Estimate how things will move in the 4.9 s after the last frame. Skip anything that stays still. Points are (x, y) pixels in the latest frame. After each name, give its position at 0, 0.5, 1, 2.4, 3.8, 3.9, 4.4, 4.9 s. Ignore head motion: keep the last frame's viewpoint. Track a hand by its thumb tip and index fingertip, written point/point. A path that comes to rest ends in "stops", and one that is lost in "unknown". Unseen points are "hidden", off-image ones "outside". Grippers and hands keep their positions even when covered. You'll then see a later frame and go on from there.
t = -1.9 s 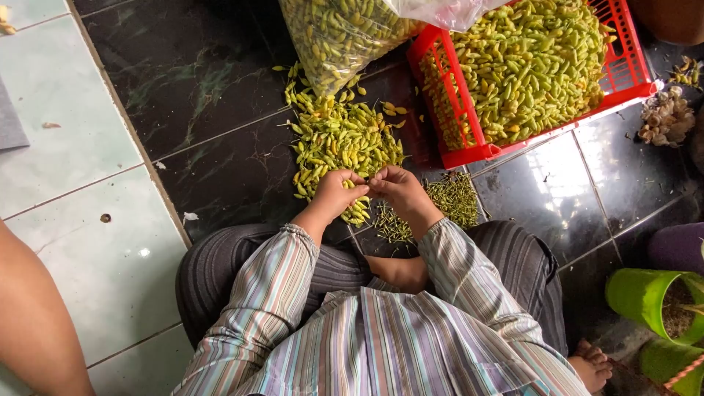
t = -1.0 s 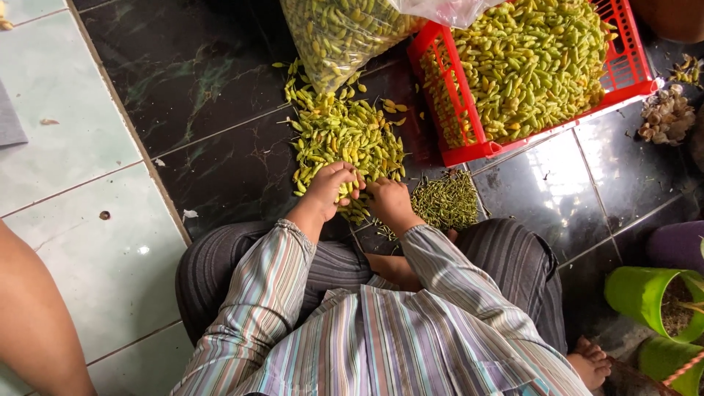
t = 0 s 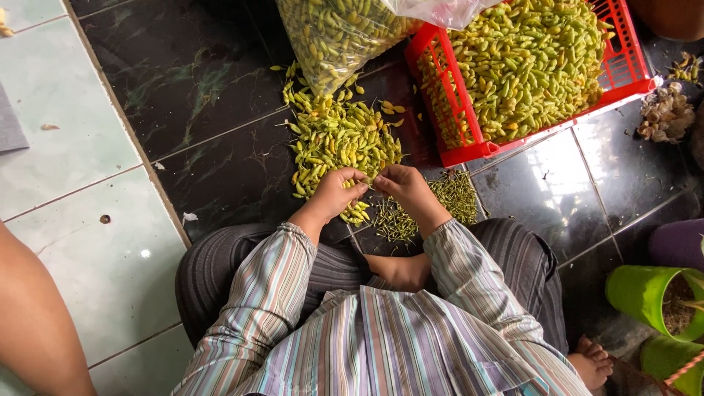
handful of green chili peppers: (351, 185) (346, 181) (510, 87) hidden hidden hidden hidden hidden
small green chili pepper: hidden hidden hidden (389, 176) (375, 170) (372, 170) (361, 185) hidden
left hand: (367, 187)/(369, 179) (364, 185)/(361, 185) (536, 29)/(505, 54) (324, 149)/(324, 149) (341, 159)/(340, 156) (354, 177)/(352, 167) (366, 194)/(360, 191) (350, 186)/(358, 184)
right hand: (376, 180)/(376, 186) (399, 199)/(406, 193) (386, 218)/(394, 202) (380, 177)/(382, 172) (373, 172)/(373, 171) (374, 169)/(375, 171) (371, 178)/(374, 176) (385, 186)/(389, 183)

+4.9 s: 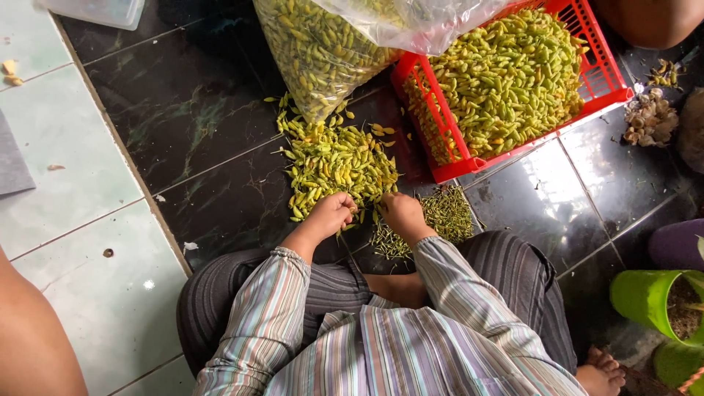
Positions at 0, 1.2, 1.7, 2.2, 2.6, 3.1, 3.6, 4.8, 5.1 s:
left hand: (348, 213)/(356, 211) (357, 209)/(360, 200) (360, 205)/(360, 207) (359, 202)/(361, 199) (357, 204)/(360, 197) (359, 199)/(357, 198) (363, 209)/(362, 203) (294, 170)/(297, 170) (293, 157)/(295, 159)
right hand: (383, 210)/(387, 206) (367, 202)/(367, 202) (365, 200)/(370, 205) (377, 232)/(379, 226) (373, 229)/(377, 227) (382, 208)/(382, 203) (370, 205)/(368, 197) (346, 156)/(348, 154) (499, 221)/(505, 225)

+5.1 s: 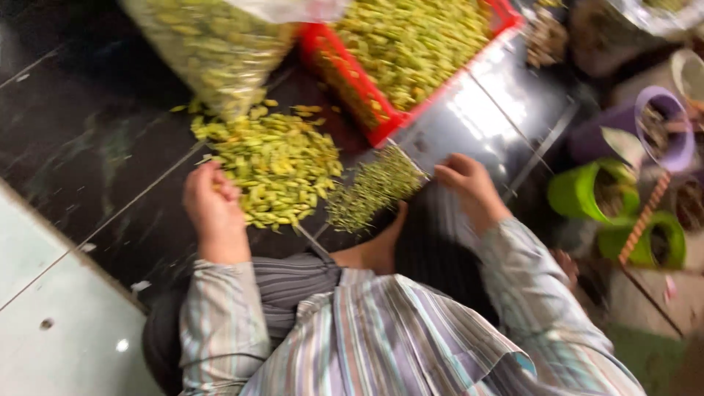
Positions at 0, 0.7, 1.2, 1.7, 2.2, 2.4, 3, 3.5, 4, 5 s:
small yellow-green chili pepper: hidden hidden hidden hidden hidden (316, 185) (290, 191) (278, 192) hidden hidden
left hand: (209, 162)/(212, 163) (192, 176)/(195, 176) (233, 176)/(236, 172) (242, 166)/(241, 168) (247, 170)/(254, 176) (277, 179)/(281, 184) (285, 188)/(286, 192) (277, 186)/(279, 186) (269, 180)/(273, 182) (304, 200)/(301, 195)
right hand: (432, 170)/(439, 172) (569, 299)/(570, 300) (614, 296)/(617, 292) (362, 191)/(358, 189) (310, 187)/(311, 183) (302, 186)/(304, 181) (293, 193)/(294, 187) (323, 190)/(327, 185) (321, 185)/(330, 181) (303, 184)/(305, 184)

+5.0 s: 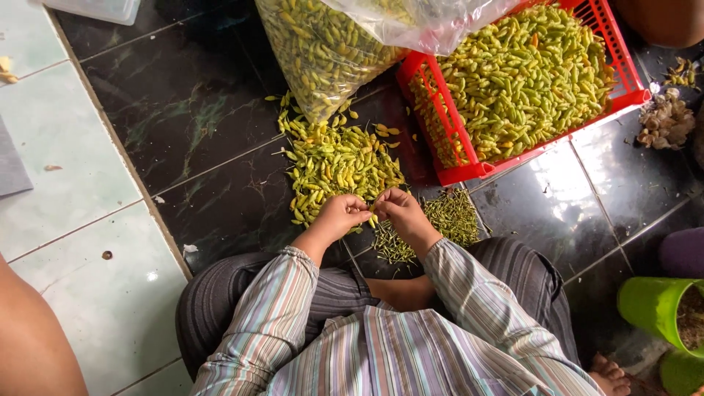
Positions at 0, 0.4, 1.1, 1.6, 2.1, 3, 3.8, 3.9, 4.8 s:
left hand: (370, 218)/(368, 212) (367, 223)/(360, 224) (359, 204)/(359, 213) (358, 209)/(358, 211) (360, 219)/(356, 222) (365, 210)/(367, 211) (371, 218)/(368, 215) (372, 219)/(370, 218) (352, 193)/(354, 201)
right hand: (375, 203)/(377, 204) (364, 211)/(367, 213) (381, 210)/(389, 207) (366, 213)/(366, 210) (368, 212)/(373, 215) (393, 196)/(392, 197) (366, 207)/(370, 210) (369, 207)/(372, 210) (385, 216)/(388, 214)

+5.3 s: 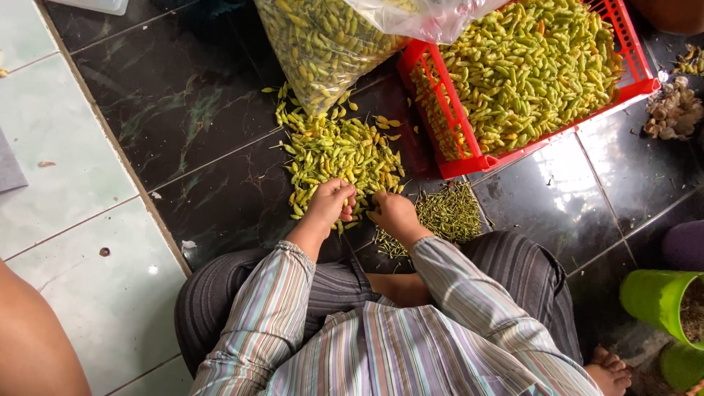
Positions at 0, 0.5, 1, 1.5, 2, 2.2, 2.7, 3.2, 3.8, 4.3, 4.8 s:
left hand: (353, 187)/(354, 195) (368, 203)/(362, 207) (364, 202)/(364, 207) (352, 198)/(355, 197) (358, 205)/(361, 203) (364, 208)/(365, 205) (365, 209)/(357, 208) (352, 190)/(353, 196) (363, 201)/(362, 205) (363, 203)/(360, 204) (352, 182)/(356, 183)
right hand: (373, 217)/(379, 207) (369, 201)/(373, 193) (370, 210)/(374, 208) (373, 221)/(380, 211) (372, 198)/(374, 195) (364, 200)/(365, 197) (371, 196)/(373, 199) (372, 210)/(373, 204) (367, 205)/(368, 200) (375, 200)/(378, 199) (380, 201)/(377, 200)

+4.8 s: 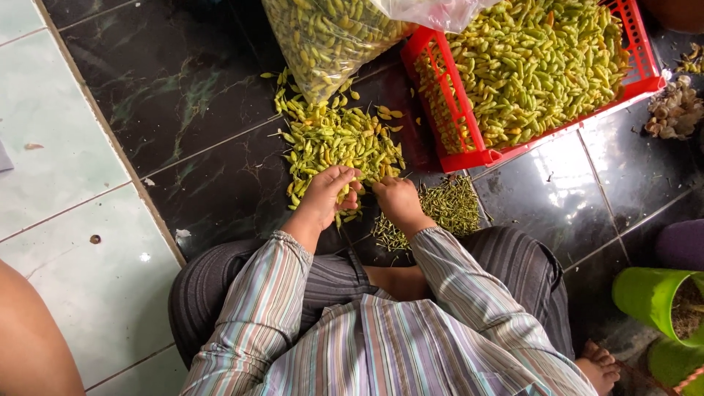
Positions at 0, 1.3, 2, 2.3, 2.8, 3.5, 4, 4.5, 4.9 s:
left hand: (353, 172)/(357, 173) (361, 186)/(365, 187) (363, 187)/(363, 187) (367, 183)/(367, 180) (372, 202)/(370, 196) (369, 192)/(367, 197) (358, 188)/(360, 183) (358, 182)/(358, 181) (355, 181)/(356, 177)
right hand: (379, 193)/(376, 191) (389, 194)/(391, 188) (402, 177)/(406, 174) (382, 185)/(381, 187) (366, 194)/(368, 195) (396, 192)/(397, 193) (387, 160)/(388, 158) (382, 180)/(383, 167) (382, 182)/(386, 175)

